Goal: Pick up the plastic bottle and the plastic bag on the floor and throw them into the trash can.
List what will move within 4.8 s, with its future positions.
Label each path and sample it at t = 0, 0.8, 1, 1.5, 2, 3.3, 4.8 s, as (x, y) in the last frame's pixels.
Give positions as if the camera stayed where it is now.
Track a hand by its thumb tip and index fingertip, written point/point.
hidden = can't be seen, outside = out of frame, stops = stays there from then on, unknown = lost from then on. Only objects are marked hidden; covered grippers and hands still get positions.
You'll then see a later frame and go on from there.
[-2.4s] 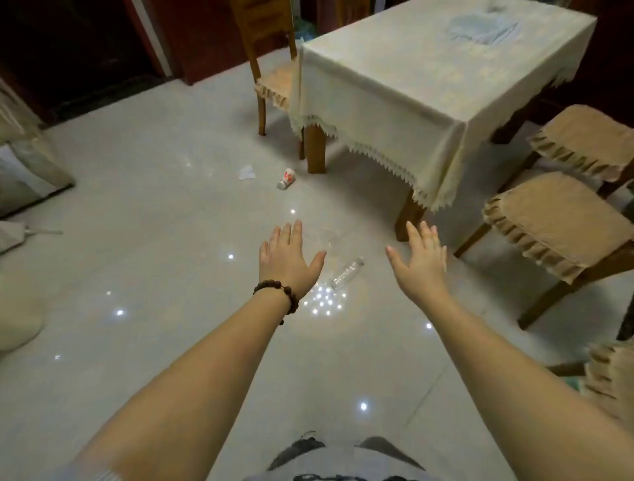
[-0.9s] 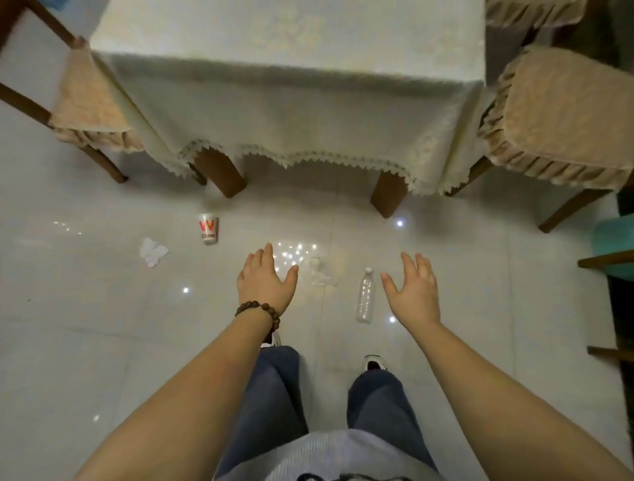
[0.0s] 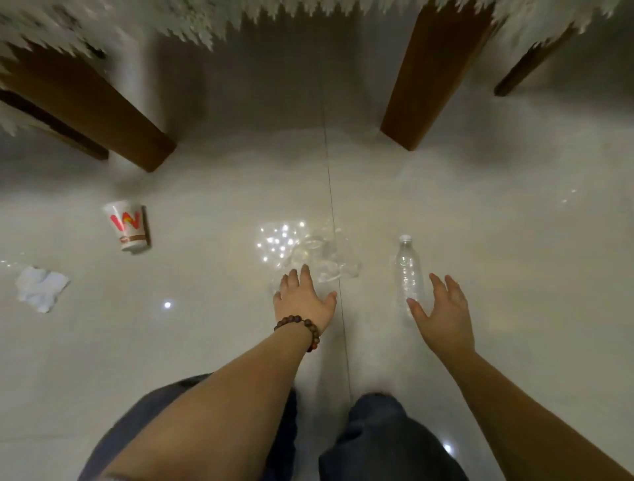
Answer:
clear plastic bottle: (408, 275) (405, 267) (408, 259) (385, 58) hidden hidden outside
clear plastic bag: (319, 260) (336, 261) (334, 252) outside hidden hidden outside
left hand: (333, 288)/(302, 261) (327, 266)/(331, 257) (328, 255)/(327, 249) outside unknown
right hand: (410, 299)/(434, 277) (397, 283)/(420, 256) (397, 280)/(425, 246) (376, 149)/outside unknown

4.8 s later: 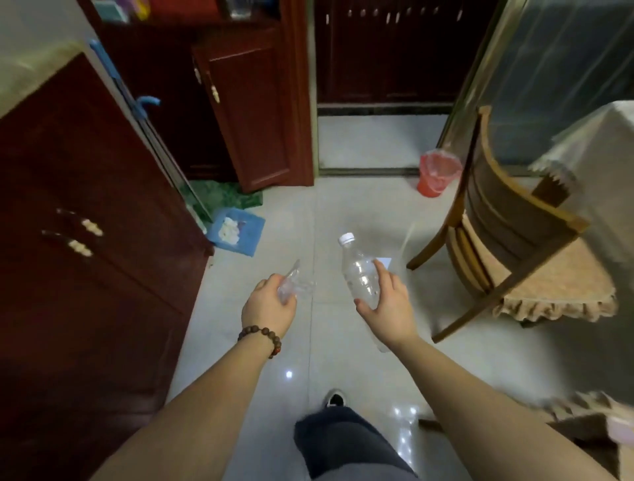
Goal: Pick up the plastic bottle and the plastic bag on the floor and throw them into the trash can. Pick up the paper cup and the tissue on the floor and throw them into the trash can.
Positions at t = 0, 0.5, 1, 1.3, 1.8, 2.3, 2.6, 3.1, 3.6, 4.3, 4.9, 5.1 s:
clear plastic bottle: (363, 281) (382, 157) (413, 104) (439, 102) (458, 120) (444, 159) (440, 161) (445, 157) stops
clear plastic bag: (293, 284) (335, 151) (365, 90) (398, 84) (432, 102) (423, 146) (434, 146) (446, 159) (435, 181) (444, 123) stops
left hand: (290, 290)/(287, 287) (330, 155)/(331, 154) (360, 90)/(359, 92) (393, 86)/(393, 85) (426, 101)/(429, 101) (422, 148)/(416, 148) (433, 148)/(429, 147) (442, 162)/(447, 161) (434, 182)/(437, 184) (455, 112)/(460, 113) (469, 67)/(483, 67) (460, 82)/(477, 83)
right hand: (358, 298)/(377, 259) (374, 164)/(396, 141) (403, 105)/(429, 93) (430, 102)/(454, 94) (451, 116)/(471, 116) (438, 157)/(452, 157) (443, 158)/(457, 157) (457, 160)/(469, 159) (453, 164)/(466, 164) (463, 121)/(475, 123) (470, 83)/(487, 86) (453, 93)/(467, 100)

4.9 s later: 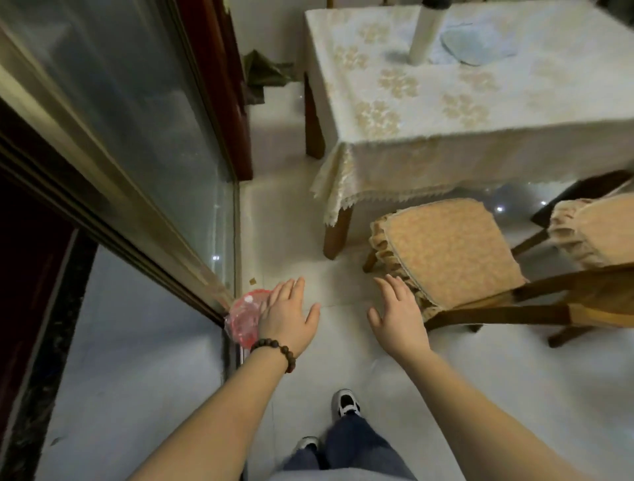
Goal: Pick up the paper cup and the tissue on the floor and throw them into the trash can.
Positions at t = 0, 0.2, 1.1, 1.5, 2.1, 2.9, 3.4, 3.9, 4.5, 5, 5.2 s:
left hand: (316, 299)/(300, 272) (376, 324)/(363, 290) outside outside outside outside outside outside outside outside outside
right hand: (369, 303)/(379, 276) (431, 343)/(450, 318) outside outside outside outside outside outside outside outside outside

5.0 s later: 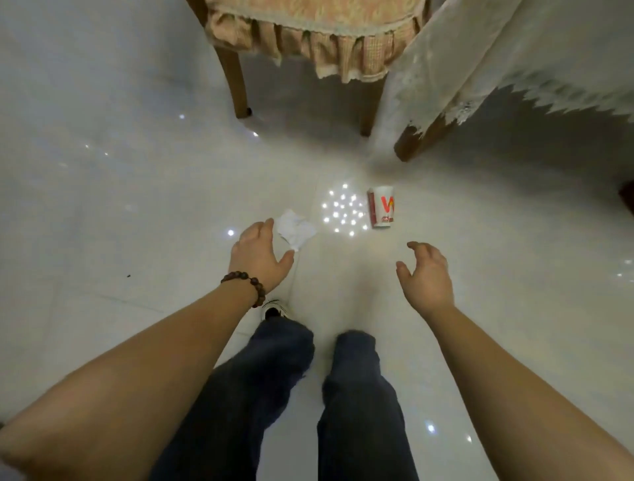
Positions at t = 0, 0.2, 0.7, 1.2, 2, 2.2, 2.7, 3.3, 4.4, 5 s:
red and white paper cup: (382, 206) (382, 206) (382, 205) (375, 197) (244, 188) (65, 174) outside outside outside outside
white tissue: (295, 229) (295, 229) (301, 225) (320, 226) (72, 247) outside outside outside outside outside
left hand: (291, 247)/(268, 216) (304, 243)/(276, 219) (313, 233)/(292, 218) (316, 223)/(312, 217) (34, 245)/(35, 215) outside outside outside outside outside
right hand: (400, 261)/(411, 242) (379, 242)/(390, 226) (369, 215)/(400, 197) (363, 208)/(385, 192) (187, 253)/(245, 143) outside outside outside outside outside

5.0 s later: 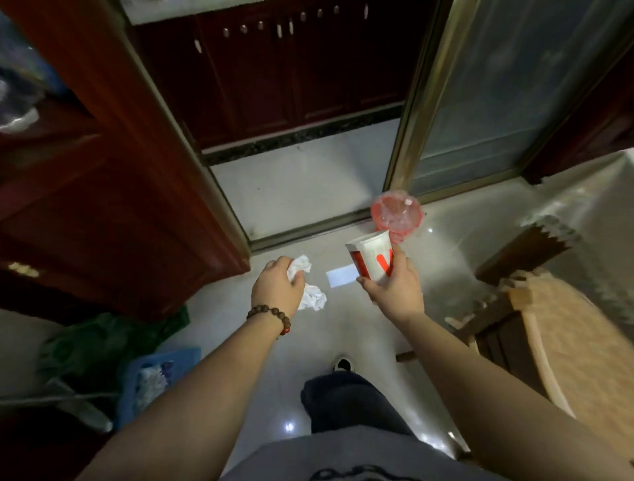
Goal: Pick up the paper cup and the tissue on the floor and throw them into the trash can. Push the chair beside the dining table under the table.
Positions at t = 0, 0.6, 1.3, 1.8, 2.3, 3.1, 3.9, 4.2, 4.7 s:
red and white paper cup: (371, 257) (414, 197) (408, 221) (399, 215) (388, 215) stops
white tissue: (304, 281) (354, 169) (391, 188) (391, 196) hidden hidden hidden hidden hidden
wooden chair with cushion: (555, 357) (555, 357) (555, 357) (555, 357) (555, 357) (555, 357) (555, 357) (555, 357) (553, 391)
left hand: (296, 271)/(293, 268) (352, 155)/(350, 150) (391, 185)/(395, 183) (374, 198)/(375, 192) (380, 185)/(379, 177) (418, 127)/(426, 120) (457, 238)/(489, 228) (505, 317)/(529, 296) (568, 429)/(611, 364)
right hand: (359, 277)/(389, 246) (396, 182)/(427, 176) (397, 199)/(419, 201) (391, 201)/(409, 202) (395, 197)/(415, 196) (434, 142)/(462, 149) (435, 306)/(464, 348) (460, 455)/outside outside

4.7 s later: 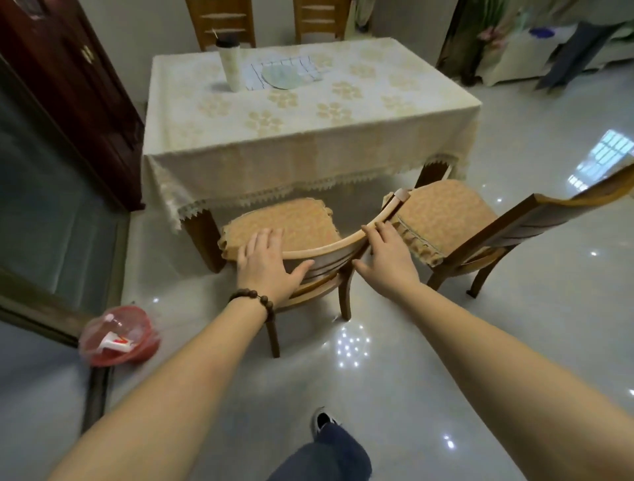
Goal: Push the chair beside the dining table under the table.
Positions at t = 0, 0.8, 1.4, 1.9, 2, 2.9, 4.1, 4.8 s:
wooden chair with cushion: (302, 250) (308, 233) (323, 213) (295, 184) (283, 179) (256, 150) (247, 140) (248, 140)
left hand: (311, 256)/(279, 224) (294, 260)/(293, 240) (296, 233)/(292, 235) (270, 197)/(264, 196) (257, 189)/(253, 188) (227, 151)/(225, 151) (233, 144)/(223, 120) (239, 137)/(226, 125)
right hand: (354, 255)/(365, 221) (363, 243)/(345, 224) (378, 232)/(377, 217) (328, 185)/(329, 182) (316, 176)/(317, 173) (282, 144)/(284, 143) (259, 139)/(258, 121) (269, 141)/(266, 129)

